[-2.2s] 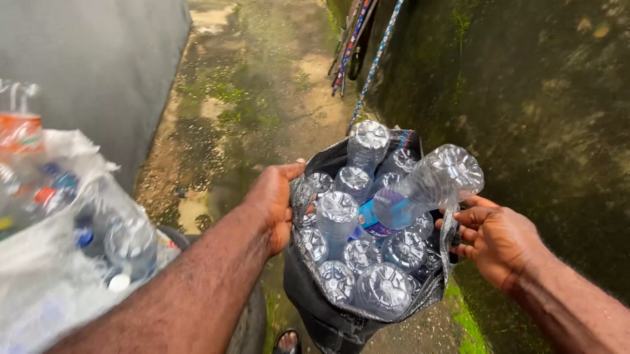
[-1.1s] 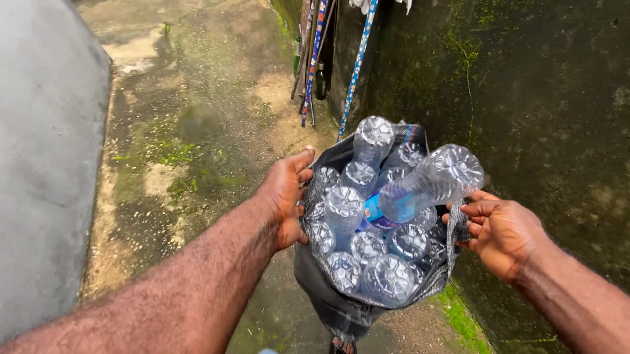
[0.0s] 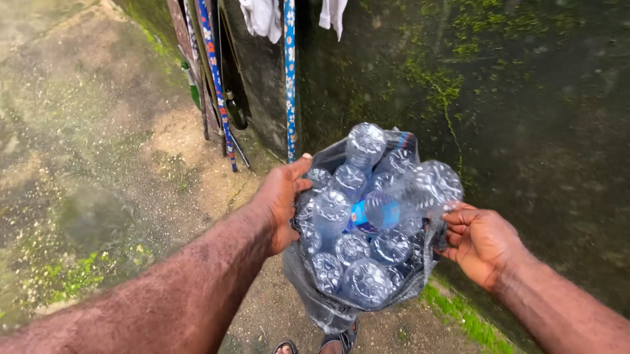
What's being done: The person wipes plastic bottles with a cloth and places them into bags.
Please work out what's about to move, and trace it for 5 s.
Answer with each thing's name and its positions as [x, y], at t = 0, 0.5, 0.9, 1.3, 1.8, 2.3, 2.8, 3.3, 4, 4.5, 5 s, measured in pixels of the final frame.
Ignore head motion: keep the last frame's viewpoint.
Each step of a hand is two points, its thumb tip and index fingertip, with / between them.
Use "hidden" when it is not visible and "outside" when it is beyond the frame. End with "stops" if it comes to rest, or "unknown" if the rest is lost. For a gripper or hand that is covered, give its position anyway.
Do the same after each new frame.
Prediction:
black plastic bag full of clear bottles: [362, 228] [381, 196] [350, 194] [339, 164] [286, 291] [286, 291] [286, 291] [286, 291] [286, 291] [286, 291] hidden
left hand: [310, 152]/[325, 185] [344, 146]/[344, 182] [319, 144]/[326, 178] [313, 122]/[308, 148] [308, 119]/[299, 140] [246, 126]/[300, 144] [27, 30]/[255, 82] unknown
right hand: [450, 214]/[445, 206] [446, 212]/[441, 207] [408, 195]/[401, 190] [389, 174]/[388, 172] [397, 178]/[404, 177] [414, 139]/[379, 146] [481, 70]/[380, 86] [286, 28]/[129, 75] unknown

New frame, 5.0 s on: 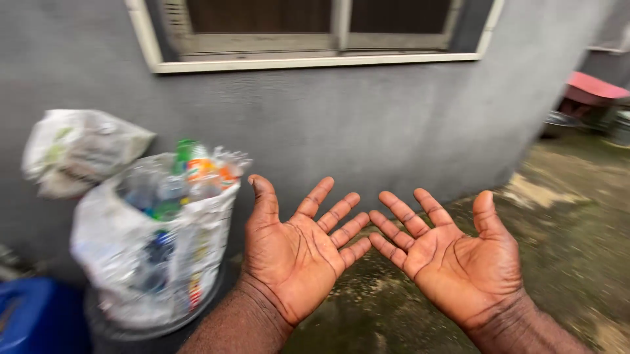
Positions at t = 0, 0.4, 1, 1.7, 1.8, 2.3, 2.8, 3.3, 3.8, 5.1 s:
left hand: [249, 177]/[336, 181] [38, 335]/[202, 248] unknown
right hand: [490, 190]/[408, 184] [359, 200]/[285, 217] outside unknown

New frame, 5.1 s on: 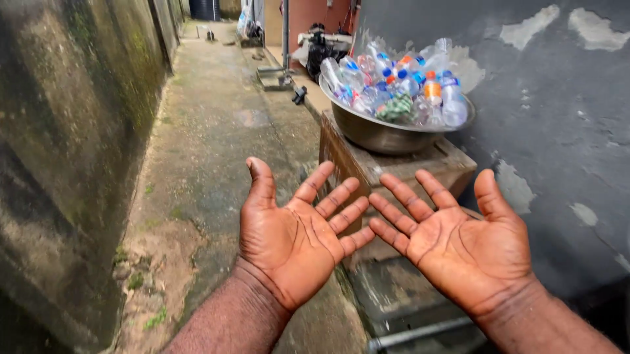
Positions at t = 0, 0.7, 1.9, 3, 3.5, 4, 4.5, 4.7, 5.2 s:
clear dish soap bottle with green cap and label: hidden hidden [341, 63] [355, 62] [357, 73] [361, 73] [364, 77] [365, 76] [369, 70]
green and white checkered cloth: [396, 108] [396, 108] [396, 108] [396, 108] [396, 108] [394, 98] [364, 57] [371, 58] [397, 56]
left hand: [249, 156]/[336, 164] [289, 63]/[337, 82] [318, 37]/[335, 66] [342, 49]/[348, 72] [356, 61]/[362, 72] [362, 62]/[363, 76] [363, 65]/[373, 63] [367, 63]/[373, 59] [368, 59]/[380, 63]
right hand: [490, 168]/[413, 166] [417, 74]/[385, 88] [352, 56]/[371, 59] [363, 66]/[371, 71] [381, 76]/[397, 80] [393, 93]/[405, 92] [366, 41]/[365, 46] [371, 47]/[371, 52] [395, 44]/[400, 46]

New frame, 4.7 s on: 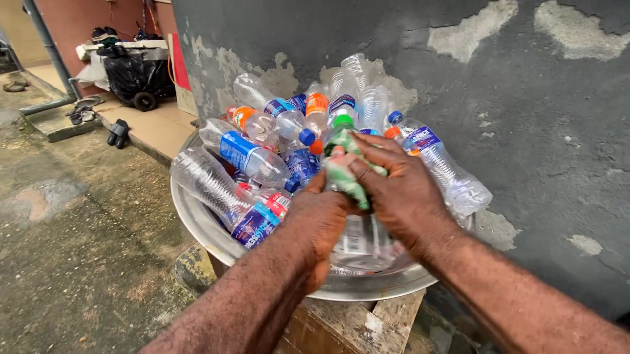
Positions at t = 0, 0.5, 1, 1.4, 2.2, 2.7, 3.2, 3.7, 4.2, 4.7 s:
clear dish soap bottle with green cap and label: [356, 216] [367, 209] [355, 209] [366, 220] [319, 203] [315, 199] [301, 188] [317, 187] [325, 200] [348, 211]
green and white checkered cloth: [346, 169] [394, 152] [353, 151] [383, 145] [307, 162] [294, 164] [315, 178] [348, 214] [346, 214] [379, 199]
left hand: [358, 196]/[346, 165] [371, 197]/[379, 183] [345, 168]/[359, 185] [362, 167]/[376, 197] [300, 139]/[311, 147] [296, 135]/[313, 147] [271, 127]/[286, 142] [288, 147]/[305, 156] [300, 151]/[318, 162] [327, 166]/[346, 182]
right hand: [352, 158]/[339, 155] [398, 138]/[387, 129] [370, 151]/[369, 138] [390, 137]/[381, 131] [327, 169]/[326, 155] [312, 179]/[311, 164] [325, 167]/[317, 158] [366, 183]/[360, 176] [359, 189]/[355, 175] [388, 182]/[396, 177]

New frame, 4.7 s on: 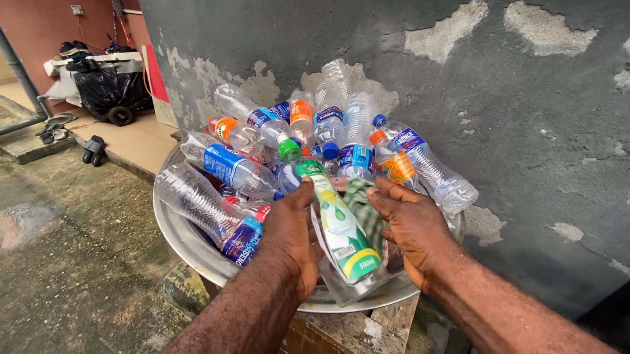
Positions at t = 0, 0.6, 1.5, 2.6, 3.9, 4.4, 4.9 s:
clear dish soap bottle with green cap and label: [333, 224] [348, 224] [483, 272] hidden hidden hidden hidden
green and white checkered cloth: [362, 208] [373, 197] [373, 197] hidden hidden hidden hidden
left hand: [307, 181]/[328, 194] [289, 169]/[330, 188] [357, 200]/[438, 226] unknown
right hand: [369, 192]/[377, 185] [374, 210]/[362, 208] [522, 293]/[490, 268] unknown

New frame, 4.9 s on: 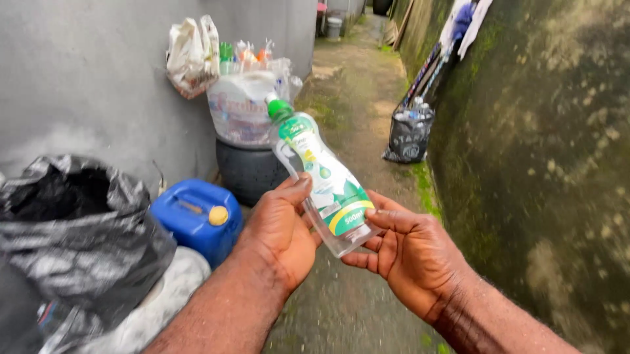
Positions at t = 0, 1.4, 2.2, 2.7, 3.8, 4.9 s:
clear dish soap bottle with green cap and label: [321, 179] [310, 49] [294, 27] [267, 38] [254, 58] [251, 66]
left hand: [300, 172]/[314, 169] [277, 41]/[302, 57] [266, 17]/[286, 32] [247, 34]/[258, 44] [247, 61]/[246, 66] [239, 70]/[241, 86]
right hand: [370, 200]/[353, 193] [333, 57]/[321, 58] [310, 33]/[299, 35] [282, 38]/[269, 42] [266, 52]/[255, 61] [250, 56]/[248, 65]

